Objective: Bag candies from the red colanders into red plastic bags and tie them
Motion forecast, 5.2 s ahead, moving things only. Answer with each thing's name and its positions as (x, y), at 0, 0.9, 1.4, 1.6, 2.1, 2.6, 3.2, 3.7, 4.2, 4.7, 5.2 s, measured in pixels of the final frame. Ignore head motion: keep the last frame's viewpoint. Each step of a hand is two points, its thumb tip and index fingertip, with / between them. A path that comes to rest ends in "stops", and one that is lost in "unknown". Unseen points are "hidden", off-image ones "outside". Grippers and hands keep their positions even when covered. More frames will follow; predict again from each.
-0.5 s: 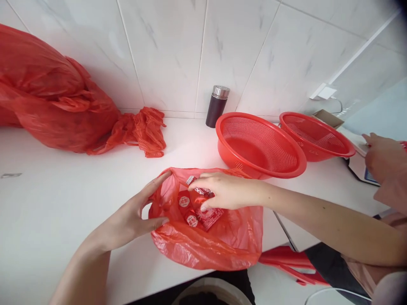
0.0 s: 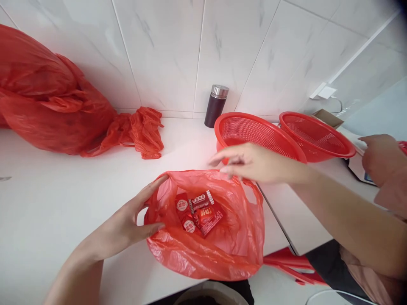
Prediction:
red plastic bag: (206, 225) (204, 223) (205, 224) (204, 224) (207, 237) (209, 248) (206, 242) (206, 243) (209, 244) (194, 200) (183, 173)
red plastic colander: (258, 140) (258, 140) (258, 140) (258, 140) (258, 140) (258, 140) (267, 155) (266, 149) (274, 133) stops
red snack packet with yellow picture: hidden hidden (221, 167) (195, 216) (195, 216) (195, 216) (195, 216) (195, 216) (195, 216) hidden hidden
left hand: (164, 218)/(165, 176) (165, 218)/(166, 176) (165, 215)/(165, 176) (166, 218)/(165, 176) (167, 227)/(173, 184) (166, 230)/(174, 187) (168, 229)/(175, 186) (168, 226)/(174, 186) (168, 225)/(175, 185) unknown

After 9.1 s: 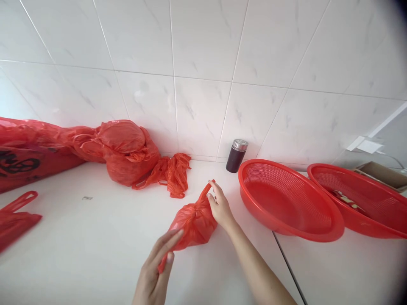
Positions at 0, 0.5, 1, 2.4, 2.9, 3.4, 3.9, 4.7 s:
red plastic bag: (193, 225) (196, 221) (197, 225) (195, 227) (195, 228) (205, 238) (202, 235) (197, 232)
left hand: (171, 252)/(180, 232) (195, 224)/(191, 215) (185, 222)/(186, 227) (181, 233)/(182, 234) (182, 229)/(185, 215) (197, 235)/(197, 228) (190, 238)/(203, 222) (185, 223)/(193, 216)
right hand: (211, 195)/(210, 181) (205, 204)/(204, 203) (210, 201)/(208, 208) (203, 211)/(201, 213) (202, 212)/(201, 214) (195, 207)/(199, 212) (205, 195)/(205, 199) (201, 211)/(200, 214)

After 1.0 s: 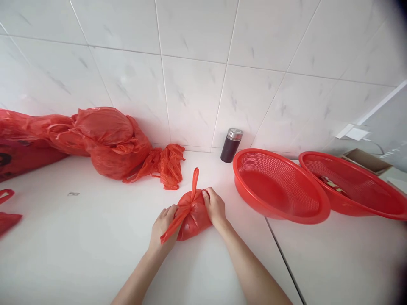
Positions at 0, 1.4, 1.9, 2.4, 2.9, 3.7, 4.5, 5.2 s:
red plastic bag: (192, 215) (191, 216) (191, 216) (200, 228) (196, 228) (189, 225) (190, 223) (183, 230)
left hand: (180, 213)/(182, 218) (176, 223)/(177, 225) (177, 219)/(180, 206) (192, 225)/(193, 218) (186, 228)/(198, 212) (180, 213)/(188, 206) (181, 210)/(188, 211) (163, 218)/(173, 221)
right hand: (205, 191)/(203, 198) (199, 201)/(196, 203) (198, 202)/(197, 204) (190, 197)/(195, 202) (200, 186)/(200, 190) (196, 201)/(196, 204) (200, 199)/(200, 205) (215, 192)/(211, 195)

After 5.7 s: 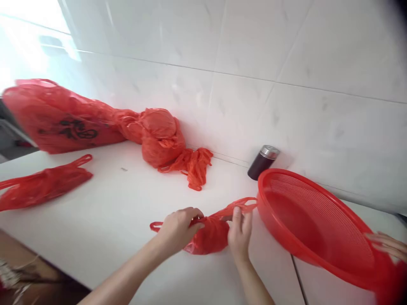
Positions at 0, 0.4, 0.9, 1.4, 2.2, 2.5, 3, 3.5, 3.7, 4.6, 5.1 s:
red plastic bag: (207, 234) (105, 167) (38, 191) (89, 178) stops
red plastic bag: (199, 167) (199, 167) (199, 167) (199, 167) (217, 173) (230, 189) (224, 211) (228, 197) (232, 194) (201, 213) (193, 224)
crumpled red plastic bag: hidden hidden hidden hidden (200, 183) (196, 162) (195, 167) stops
left hand: (199, 219)/(202, 220) (116, 161)/(114, 158) (41, 181)/(38, 180) (171, 188)/(168, 187) (199, 202)/(202, 192) (208, 184)/(209, 175) (211, 221)/(214, 212) (209, 214)/(218, 199) (214, 205)/(218, 198) (192, 208)/(192, 218) (170, 205)/(172, 199)
right hand: (236, 208)/(233, 209) (231, 206)/(233, 206) (228, 206)/(229, 206) (227, 204)/(228, 206) (219, 193)/(220, 186) (233, 214)/(232, 202) (223, 233)/(226, 211) (233, 221)/(229, 214) (240, 214)/(240, 204) (210, 219)/(208, 222) (234, 232)/(225, 217)

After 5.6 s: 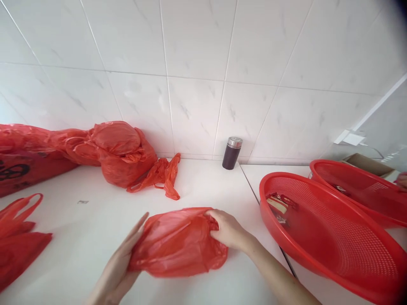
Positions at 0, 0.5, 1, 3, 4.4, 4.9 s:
red plastic bag: (179, 242) (169, 245) (207, 234) (215, 261) (203, 236) (203, 235)
handful of red and white snack packets: (280, 204) (280, 204) (280, 204) (288, 201) (208, 228) (208, 226)
left hand: (148, 229)/(148, 218) (189, 231)/(193, 228) (166, 241)/(182, 226) (186, 230)/(186, 217) (177, 227)/(174, 209) (181, 228)/(180, 210)
right hand: (214, 232)/(202, 217) (210, 242)/(198, 215) (236, 230)/(228, 210) (288, 199)/(286, 193) (211, 220)/(209, 222) (273, 204)/(274, 193)

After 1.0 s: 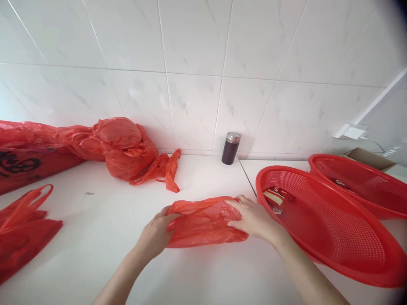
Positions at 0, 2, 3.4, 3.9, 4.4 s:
red plastic bag: (205, 222) (211, 245) (201, 223) stops
handful of red and white snack packets: (276, 197) (284, 192) (206, 217) stops
left hand: (166, 228)/(181, 216) (184, 217)/(186, 207) (177, 215)/(174, 200) (180, 215)/(180, 200) (180, 214)/(176, 198)
right hand: (233, 219)/(225, 201) (283, 190)/(282, 185) (209, 209)/(208, 212) (268, 195)/(271, 185) unknown

